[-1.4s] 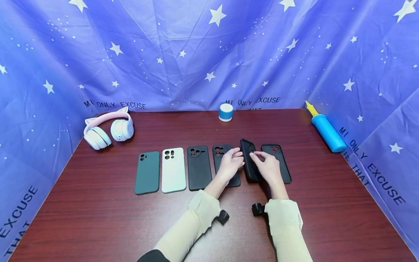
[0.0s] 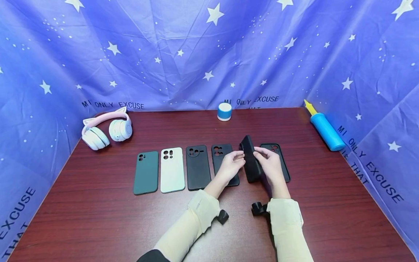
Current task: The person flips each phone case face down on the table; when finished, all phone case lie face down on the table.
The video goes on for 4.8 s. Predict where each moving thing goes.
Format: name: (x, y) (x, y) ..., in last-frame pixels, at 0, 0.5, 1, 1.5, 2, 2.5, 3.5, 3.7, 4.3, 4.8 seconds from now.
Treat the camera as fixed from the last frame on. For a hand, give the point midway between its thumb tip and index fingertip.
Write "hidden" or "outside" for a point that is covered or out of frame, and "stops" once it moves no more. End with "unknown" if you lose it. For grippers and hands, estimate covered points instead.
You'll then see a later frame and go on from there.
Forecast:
left hand: (248, 157) (247, 157) (248, 157) (248, 155) (267, 156) (271, 157) (271, 160) (271, 158) (272, 156) (271, 153)
right hand: (257, 150) (262, 152) (264, 154) (269, 152) (290, 154) (289, 160) (289, 160) (288, 156) (280, 152) (276, 150)

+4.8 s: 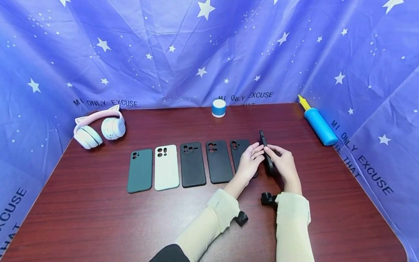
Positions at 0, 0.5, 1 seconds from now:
right hand: (270, 146) (275, 146) (284, 151)

